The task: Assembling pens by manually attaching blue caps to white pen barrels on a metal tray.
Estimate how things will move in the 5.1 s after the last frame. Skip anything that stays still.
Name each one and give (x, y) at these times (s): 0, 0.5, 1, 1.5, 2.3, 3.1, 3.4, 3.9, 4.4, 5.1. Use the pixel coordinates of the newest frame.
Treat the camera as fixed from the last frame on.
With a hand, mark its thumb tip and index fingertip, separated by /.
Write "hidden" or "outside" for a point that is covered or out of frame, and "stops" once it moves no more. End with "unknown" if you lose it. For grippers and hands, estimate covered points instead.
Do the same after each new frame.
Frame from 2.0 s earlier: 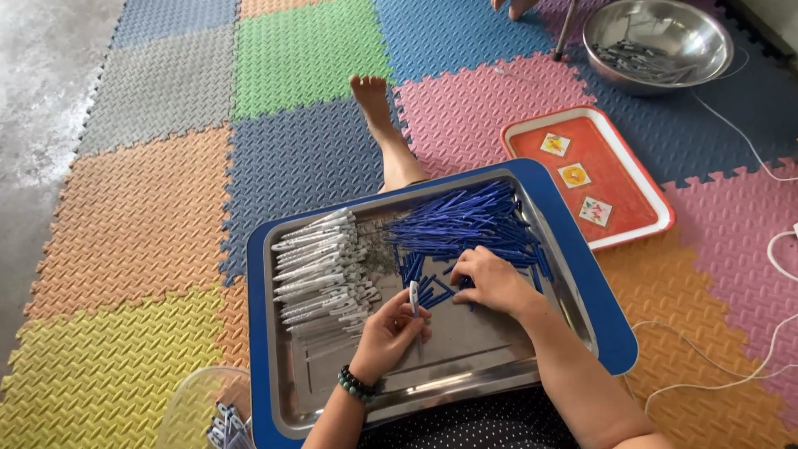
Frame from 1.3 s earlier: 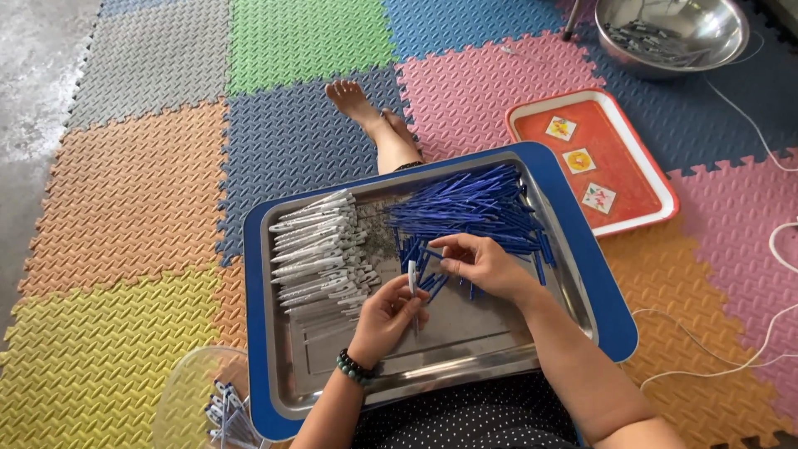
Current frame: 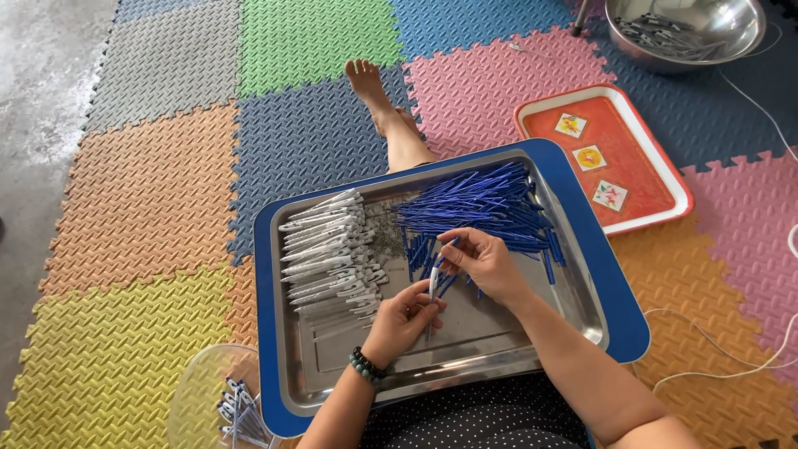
white pen barrel: (433, 288) (435, 291) (428, 285) (431, 288) (434, 290) (436, 292) (422, 290) (197, 380) hidden hidden
short blue pen cap: (445, 252) (442, 259) (435, 263) (439, 267) (440, 269) hidden hidden hidden hidden hidden
left hand: (433, 310)/(433, 280) (432, 311)/(437, 286) (423, 302)/(430, 287) (425, 305)/(430, 290) (429, 307)/(433, 291) (431, 308)/(435, 292) (420, 306)/(425, 288) (201, 393)/(195, 385) (350, 336)/(351, 324) (404, 301)/(392, 261)
right hand: (446, 249)/(441, 238) (446, 249)/(445, 243) (438, 258)/(439, 256) (437, 259)/(443, 266) (439, 259)/(447, 272) (437, 253)/(450, 281) (442, 248)/(444, 273) (399, 257)/(400, 258) (405, 263)/(407, 265) (395, 251)/(386, 239)

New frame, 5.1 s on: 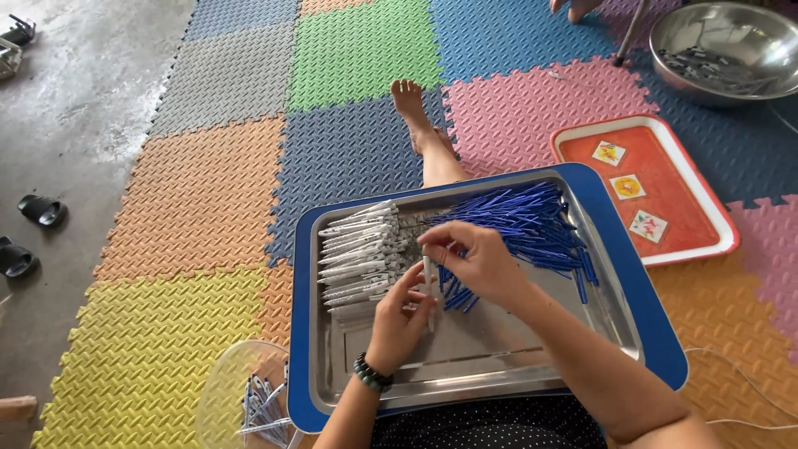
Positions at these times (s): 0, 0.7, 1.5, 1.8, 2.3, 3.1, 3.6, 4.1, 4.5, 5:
white pen barrel: (430, 292) (449, 306) (441, 299) (423, 292) (421, 296) (441, 312) (455, 331) (451, 319) (448, 319) (446, 312)
left hand: (432, 305)/(423, 264) (449, 326)/(444, 281) (442, 320)/(434, 269) (428, 310)/(415, 263) (420, 300)/(404, 261) (443, 320)/(436, 275) (455, 340)/(462, 293) (451, 331)/(452, 291) (449, 328)/(448, 283) (448, 326)/(445, 285)
right hand: (429, 254)/(421, 242) (446, 278)/(445, 270) (501, 237)/(496, 228) (495, 248)/(497, 245) (485, 245)/(490, 243) (488, 256)/(482, 253) (473, 260)/(470, 245) (459, 291)/(451, 287) (467, 255)/(457, 208) (501, 282)/(503, 278)

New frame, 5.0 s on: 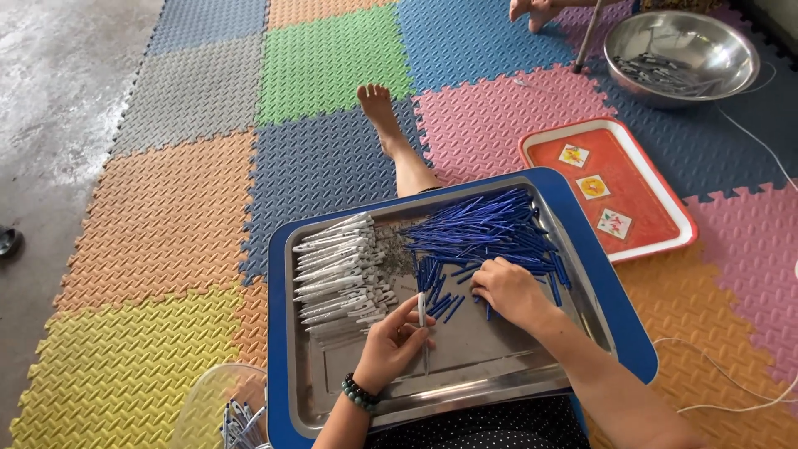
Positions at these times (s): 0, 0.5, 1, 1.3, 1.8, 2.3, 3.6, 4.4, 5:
short blue pen cap: hidden hidden (429, 290) (432, 283) (431, 278) (435, 275) (433, 288) (432, 289) hidden
left hand: (425, 336)/(420, 295) (426, 337)/(428, 308) (426, 337)/(427, 306) (425, 335)/(426, 305) (425, 336)/(426, 306) (424, 333)/(427, 305) (415, 321)/(422, 305) stops
right hand: (476, 289)/(477, 285) (465, 280)/(467, 275) (432, 289)/(425, 285) (434, 280)/(435, 280) (436, 286)/(430, 254) (436, 274)/(438, 257) (433, 279)/(435, 284) (431, 281)/(435, 292) (430, 276)/(441, 302)

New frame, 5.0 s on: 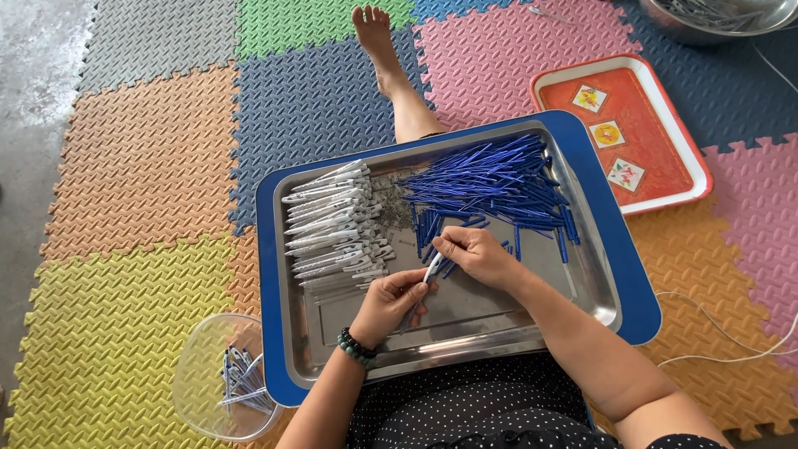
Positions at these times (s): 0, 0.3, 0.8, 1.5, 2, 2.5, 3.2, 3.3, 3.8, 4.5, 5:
white pen barrel: (430, 273) (426, 271) (215, 296) hidden hidden hidden hidden hidden hidden hidden hidden
white pen barrel: hidden hidden hidden hidden hidden (417, 269) (440, 287) (440, 288) (439, 289) (430, 283) (432, 283)
left hand: (422, 285)/(427, 271) (419, 284)/(426, 270) (222, 310)/(213, 295) (335, 276)/(333, 250) (339, 275)/(338, 256) (421, 274)/(407, 229) (443, 297)/(440, 261) (442, 297)/(439, 264) (442, 298)/(438, 264) (434, 288)/(423, 246) (435, 288)/(425, 247)
right hand: (435, 236)/(446, 262) (449, 227)/(442, 231) (411, 234)/(412, 231) (449, 255)/(441, 247) (447, 258)/(436, 248) (453, 238)/(451, 225) (445, 256)/(444, 246) (444, 258)/(443, 248) (442, 259)/(439, 259) (480, 209)/(482, 208) (479, 210)/(480, 206)

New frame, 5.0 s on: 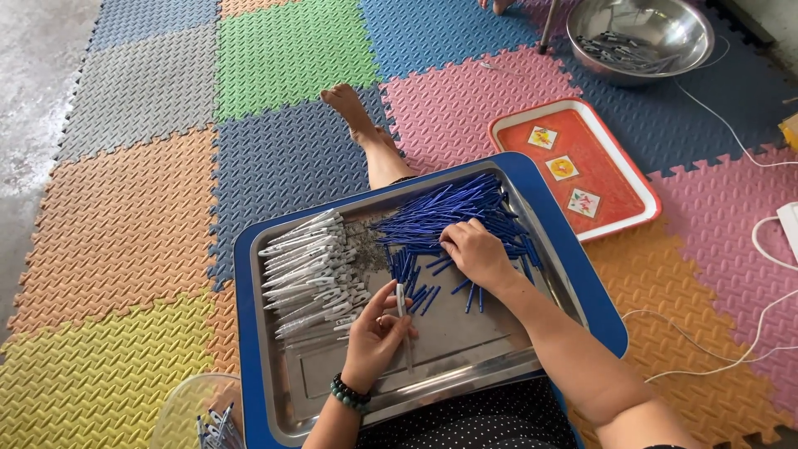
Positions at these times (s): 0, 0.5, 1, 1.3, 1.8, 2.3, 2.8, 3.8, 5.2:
long blue ink refill: hidden (415, 256) (421, 268) (428, 270) (419, 291) hidden hidden hidden hidden
left hand: (408, 323)/(395, 282) (406, 321)/(385, 277) (408, 322)/(390, 279) (410, 327)/(400, 285) (418, 338)/(411, 292) (417, 332)/(410, 289) stops
right hand: (445, 243)/(446, 240) (448, 249)/(442, 247) (451, 254)/(445, 253) (455, 255)/(447, 253) (417, 284)/(414, 277) (419, 278)/(415, 266) (455, 290)/(463, 281) (421, 292)/(417, 290) (403, 283)/(391, 251)

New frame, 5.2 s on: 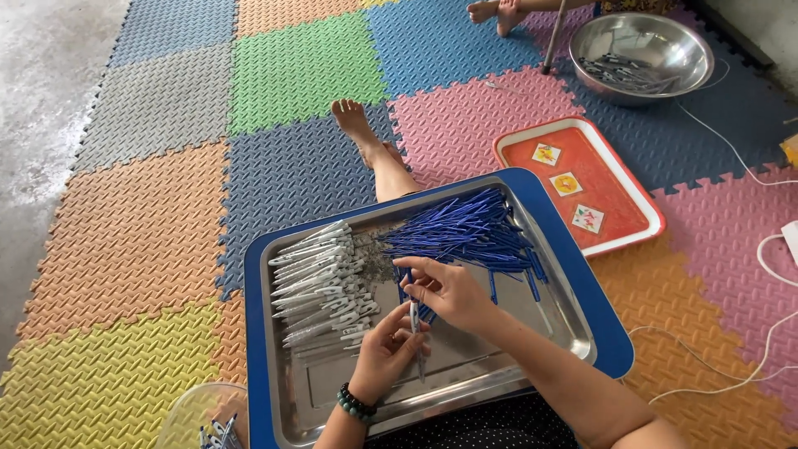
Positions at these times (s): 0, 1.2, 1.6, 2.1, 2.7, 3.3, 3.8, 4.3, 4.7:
white pen barrel: (416, 329) (417, 330) (421, 321) (422, 307) (423, 307) (420, 308) (420, 309) (354, 299) (182, 423)
short blue pen cap: (410, 282) (419, 286) (428, 279) (429, 280) (430, 281) (428, 284) (428, 285) hidden hidden
left hand: (421, 341)/(413, 302) (418, 342)/(418, 308) (420, 339)/(423, 314) (414, 334)/(420, 317) (412, 331)/(420, 316) (413, 328)/(416, 316) (412, 330)/(417, 317) (358, 333)/(361, 314) (176, 428)/(173, 425)
right hand: (409, 293)/(397, 261) (417, 300)/(410, 269) (422, 295)/(419, 262) (437, 272)/(431, 265) (433, 278)/(427, 279) (430, 279)/(427, 285) (430, 282)/(424, 286) (420, 287)/(412, 269) (375, 286)/(372, 289)

